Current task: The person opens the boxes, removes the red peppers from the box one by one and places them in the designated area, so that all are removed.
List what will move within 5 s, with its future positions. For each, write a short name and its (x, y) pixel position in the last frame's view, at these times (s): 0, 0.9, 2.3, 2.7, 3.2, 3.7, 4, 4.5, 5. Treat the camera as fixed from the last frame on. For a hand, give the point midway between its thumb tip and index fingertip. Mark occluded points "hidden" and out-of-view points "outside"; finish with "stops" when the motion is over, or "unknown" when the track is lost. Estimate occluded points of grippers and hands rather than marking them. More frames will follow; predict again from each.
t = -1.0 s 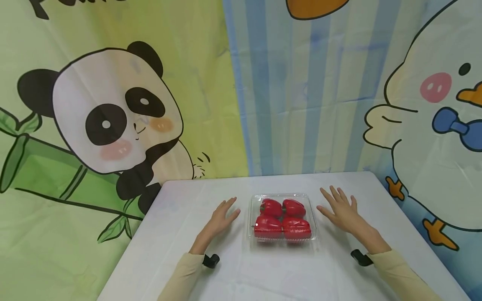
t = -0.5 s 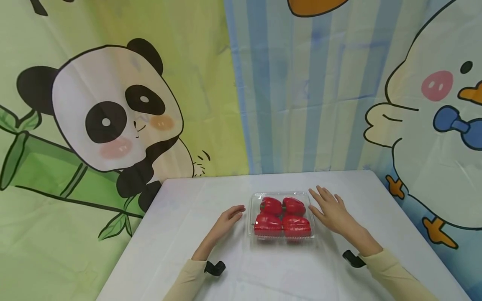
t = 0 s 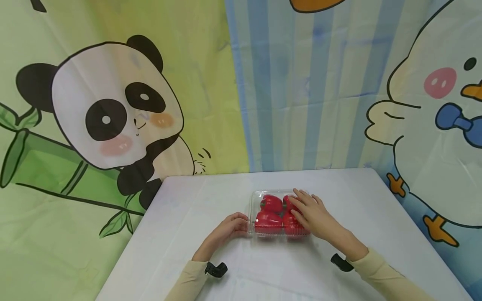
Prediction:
left hand: (245, 222) (247, 232) (247, 233) (247, 233) (248, 232) (249, 219) (250, 213) (250, 205) (251, 201)
right hand: (289, 208) (247, 235) (248, 234) (247, 234) (248, 233) (274, 235) (297, 235) (317, 229) (318, 205)

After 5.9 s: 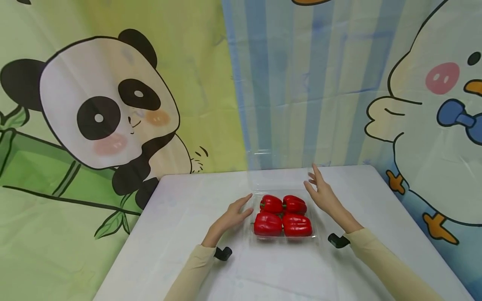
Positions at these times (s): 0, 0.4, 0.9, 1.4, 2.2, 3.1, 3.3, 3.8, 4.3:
right hand: (308, 173) (308, 177) (304, 182) (305, 184) (305, 185) (298, 184) (294, 186) (286, 192) (281, 196)

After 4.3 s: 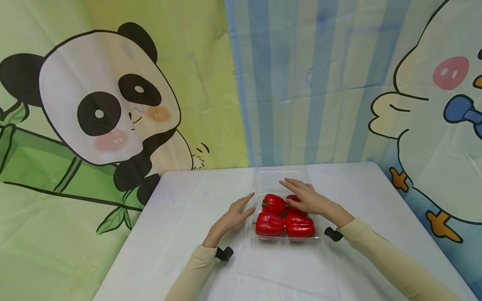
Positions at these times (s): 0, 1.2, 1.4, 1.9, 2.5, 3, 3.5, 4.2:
right hand: (282, 194) (273, 208) (273, 208) (270, 209) (271, 209) (270, 209) (270, 209) (271, 204)

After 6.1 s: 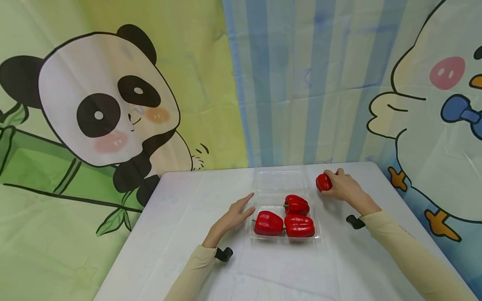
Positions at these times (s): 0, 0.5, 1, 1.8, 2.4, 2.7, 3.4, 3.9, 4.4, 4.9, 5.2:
right hand: (323, 185) (324, 188) (323, 188) (322, 188) (314, 184) (306, 184) (284, 204) (272, 221) (266, 229) stops

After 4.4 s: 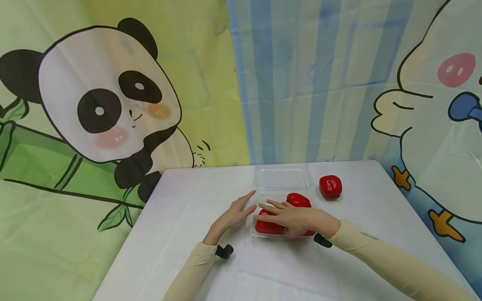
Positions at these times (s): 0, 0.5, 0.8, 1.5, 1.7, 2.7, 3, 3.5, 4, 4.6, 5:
red bell pepper: (270, 222) (270, 222) (270, 222) (270, 221) (270, 220) (271, 217) (274, 213) (282, 208) (297, 202) (314, 198) (327, 195)
right hand: (268, 227) (266, 229) (265, 228) (266, 227) (267, 225) (266, 221) (269, 218) (278, 212) (293, 207) (310, 200) (323, 198)

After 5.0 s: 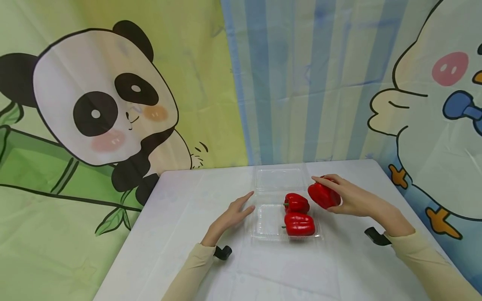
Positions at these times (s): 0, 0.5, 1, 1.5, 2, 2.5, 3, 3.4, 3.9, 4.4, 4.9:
red bell pepper: (325, 195) (340, 192) (353, 190) (356, 191) (351, 188) stops
right hand: (321, 197) (336, 196) (347, 192) (352, 192) (347, 189) (346, 185) (345, 185) (345, 185) (343, 185) (331, 187) (320, 193)

